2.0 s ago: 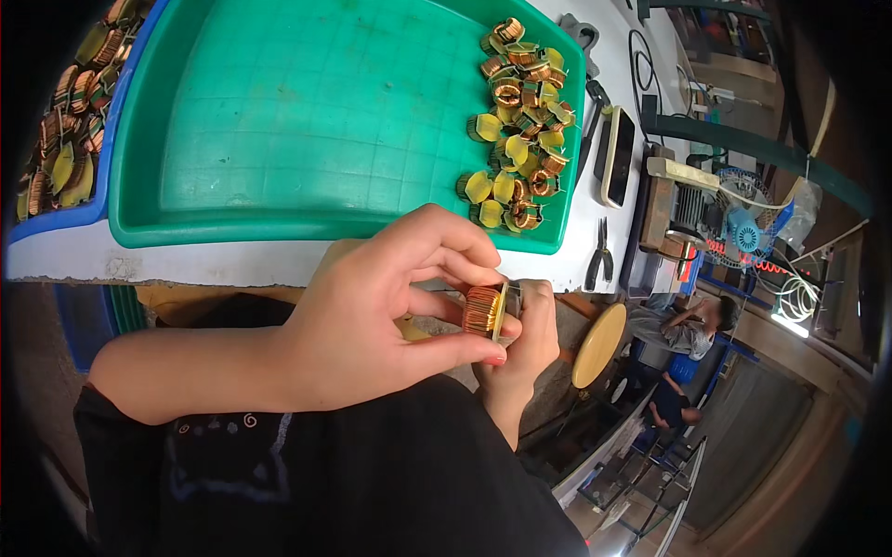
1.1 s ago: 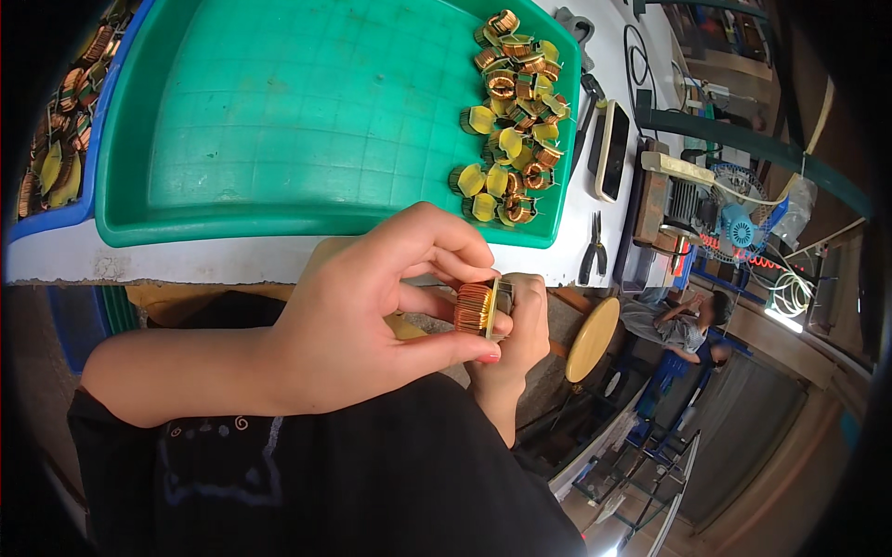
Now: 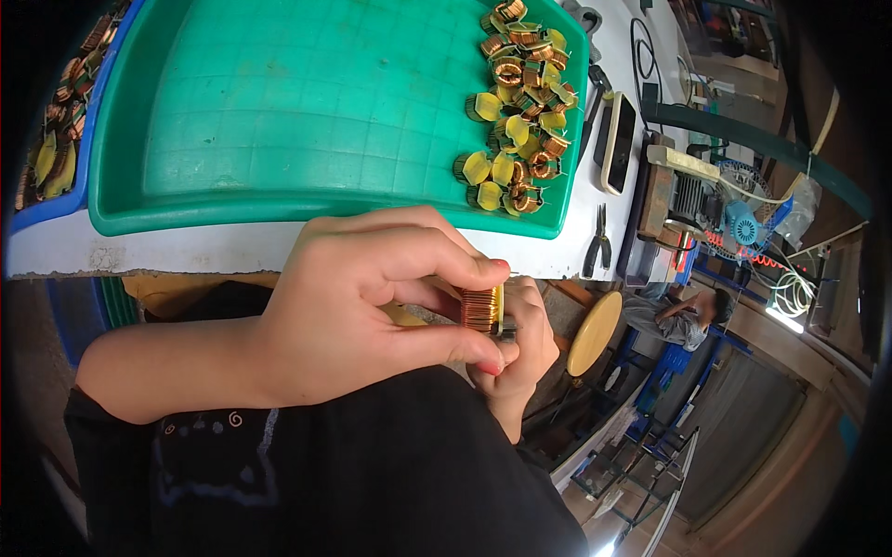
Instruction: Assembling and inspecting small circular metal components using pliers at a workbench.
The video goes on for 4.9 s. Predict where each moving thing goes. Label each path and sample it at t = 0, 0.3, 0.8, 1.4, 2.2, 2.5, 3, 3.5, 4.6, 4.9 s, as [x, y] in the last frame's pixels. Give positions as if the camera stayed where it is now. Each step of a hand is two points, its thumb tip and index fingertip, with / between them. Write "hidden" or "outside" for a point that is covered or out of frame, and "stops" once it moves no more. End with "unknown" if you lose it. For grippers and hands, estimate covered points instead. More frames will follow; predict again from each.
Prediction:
green-handled pliers: [507, 331] [505, 331] [509, 335] [534, 313] [339, 396] [296, 406] [344, 390] [416, 360] [557, 45] [549, 44]
copper coil with yellow base: [482, 308] [478, 310] [486, 314] [482, 338] [302, 442] [263, 428] [300, 398] [374, 358] [371, 300] [344, 283]
left hand: [474, 357]/[497, 283] [470, 352]/[491, 283] [475, 353]/[500, 286] [473, 373]/[495, 311] [296, 463]/[279, 432] [272, 445]/[240, 421] [302, 412]/[287, 390] [370, 371]/[372, 346] [372, 323]/[393, 257] [376, 334]/[393, 270]
right hand: [480, 341]/[480, 302] [470, 338]/[482, 308] [481, 339]/[482, 307] [490, 329]/[488, 305] [343, 405]/[371, 389] [308, 412]/[340, 412] [349, 399]/[378, 394] [411, 367]/[425, 366] [548, 84]/[579, 73] [534, 82]/[560, 62]

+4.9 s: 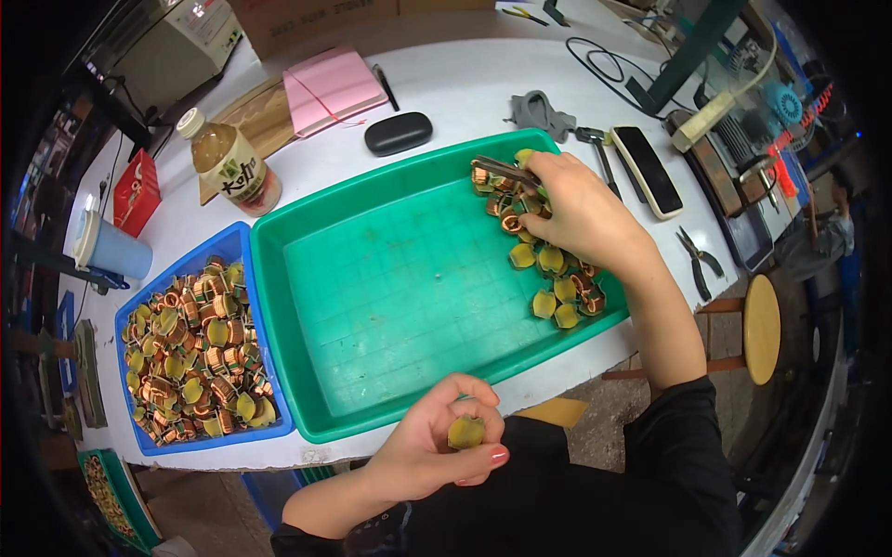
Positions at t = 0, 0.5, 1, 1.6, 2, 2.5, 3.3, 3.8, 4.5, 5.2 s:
green-handled pliers: [517, 174] [534, 304] [488, 377] [535, 418] [536, 421] [516, 424] [508, 413] [520, 416] [512, 430] [507, 405]
copper coil with yellow base: [466, 433] [424, 462] [402, 459] [398, 436] [408, 454] [413, 455] [415, 452] [417, 451] [428, 449] [438, 448]
copper coil with yellow base: hidden [495, 363] [453, 432] [440, 421] [459, 444] [467, 450] [466, 438] [459, 451] [469, 451] [483, 429]
left hand: [495, 454]/[494, 414] [470, 437]/[449, 440] [460, 449]/[434, 427] [456, 453]/[423, 388] [471, 481]/[435, 434] [472, 487]/[442, 444] [475, 475]/[441, 430] [443, 487]/[448, 420] [435, 466]/[468, 417] [487, 452]/[470, 402]
right hand: [534, 210]/[535, 180] [505, 374]/[515, 332] [467, 432]/[467, 402] [534, 441]/[509, 419] [515, 445]/[529, 416] [499, 445]/[518, 421] [497, 418]/[526, 402] [512, 436]/[526, 408] [498, 442]/[516, 411] [502, 426]/[524, 411]

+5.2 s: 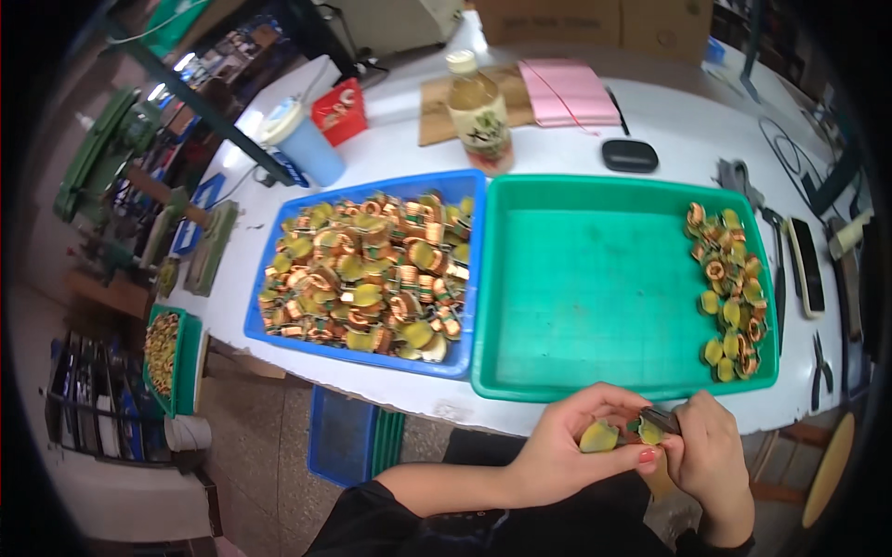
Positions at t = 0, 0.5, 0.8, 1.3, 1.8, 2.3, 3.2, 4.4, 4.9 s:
green-handled pliers: [665, 421] [661, 399] [645, 400] [637, 411] [643, 422] [670, 439] [655, 441] [670, 441] [665, 435]
copper coil with yellow base: [599, 437] [595, 428] [582, 419] [578, 431] [584, 435] [587, 425] [590, 432] [596, 436] [596, 443]
copper coil with yellow base: [648, 430] [644, 409] [628, 408] [620, 421] [625, 428] [628, 417] [634, 423] [638, 446] [635, 441]
left hand: [641, 454]/[647, 401] [637, 437]/[641, 385] [630, 440]/[638, 385] [619, 446]/[623, 390] [620, 455]/[626, 397] [626, 454]/[630, 390] [626, 456]/[640, 402] [621, 444]/[654, 433] [623, 463]/[648, 421]
right hand: [653, 439]/[674, 432] [647, 424]/[667, 415] [658, 408]/[680, 402] [643, 429]/[663, 418] [639, 431]/[666, 416] [654, 448]/[673, 432] [646, 445]/[672, 439] [653, 450]/[672, 437] [652, 451]/[674, 440]

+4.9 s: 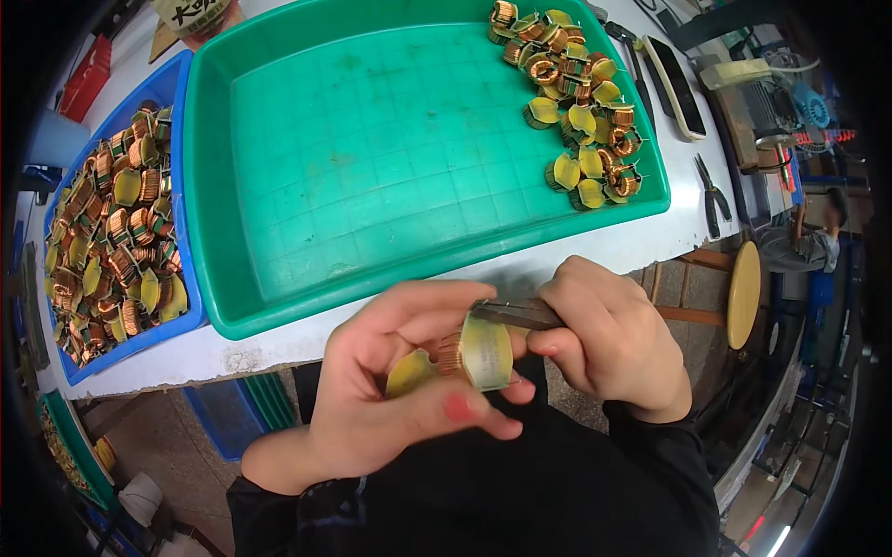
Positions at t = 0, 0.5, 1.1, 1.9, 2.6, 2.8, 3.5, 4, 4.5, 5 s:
green-handled pliers: [532, 313] [542, 316] [553, 318] [571, 313] [573, 315] [558, 299] [567, 356] [571, 350] [575, 345] [668, 270]
copper coil with yellow base: [411, 373] [422, 386] [428, 394] [427, 387] [435, 385] [426, 373] [426, 371] [431, 393] [441, 418] [348, 361]
copper coil with yellow base: [478, 351] [486, 351] [504, 363] [513, 357] [518, 357] [501, 339] [511, 346] [519, 368] [528, 403] [421, 316]
left hand: [470, 397]/[492, 309] [507, 416]/[469, 304] [507, 417]/[482, 330] [514, 399]/[497, 321] [518, 402]/[498, 319] [514, 394]/[488, 305] [513, 399]/[487, 321] [521, 415]/[493, 329] [532, 437]/[510, 371] [432, 400]/[422, 281]

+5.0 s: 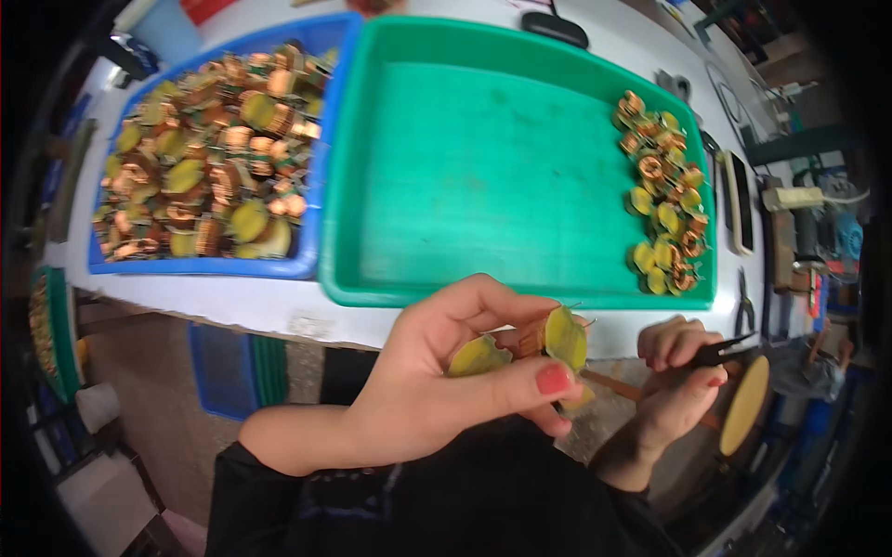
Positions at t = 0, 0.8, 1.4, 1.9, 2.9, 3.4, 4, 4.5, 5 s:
green-handled pliers: [708, 355] [664, 357] [645, 370] [616, 385] [646, 394] [664, 408] [617, 378] [600, 385] [599, 387]
copper coil with yellow base: [477, 359] [110, 94] [168, 78] hidden hidden hidden hidden hidden hidden
copper coil with yellow base: [556, 338] [135, 38] [182, 57] hidden hidden hidden hidden hidden hidden
copper coil with yellow base: [631, 103] [631, 103] [631, 103] [631, 103] [621, 187] [588, 310] [575, 382] [561, 399] [563, 406]
left hand: [548, 406]/[560, 312] [110, 40]/[136, 33] [194, 60]/[175, 54] [430, 68]/[430, 49] [634, 107]/[637, 84] [576, 361]/[584, 257] [549, 430]/[555, 334] [540, 439]/[547, 389] [540, 447]/[545, 391]
right hand: [721, 373]/[671, 360] [670, 373]/[629, 370] [635, 378]/[618, 372] [599, 389]/[611, 377] [643, 406]/[619, 383] [675, 423]/[627, 404] [591, 395]/[615, 371] [578, 402]/[600, 376] [577, 398]/[605, 373]

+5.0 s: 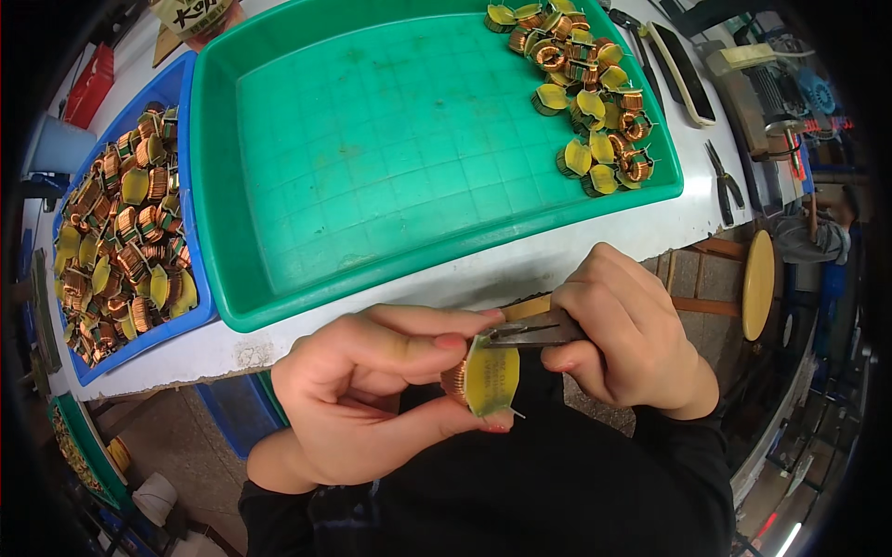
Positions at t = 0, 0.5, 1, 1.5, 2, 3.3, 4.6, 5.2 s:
green-handled pliers: [552, 329] [542, 305] [574, 295] [543, 323] [532, 301] [544, 333] [549, 297] [539, 318]
copper coil with yellow base: [485, 375] [483, 339] [480, 341] [495, 355] [489, 325] [487, 331] [472, 344] [488, 356]
left hand: [487, 422]/[454, 364] [487, 398]/[446, 335] [466, 395]/[470, 291] [457, 390]/[503, 293] [494, 394]/[493, 283] [500, 391]/[478, 297] [439, 369]/[492, 286] [445, 353]/[512, 311]
right hand: [526, 349]/[556, 309] [528, 310]/[567, 283] [546, 317]/[577, 283] [519, 347]/[552, 301] [513, 330]/[558, 298] [523, 352]/[555, 307] [538, 318]/[561, 297] [536, 341]/[561, 311]

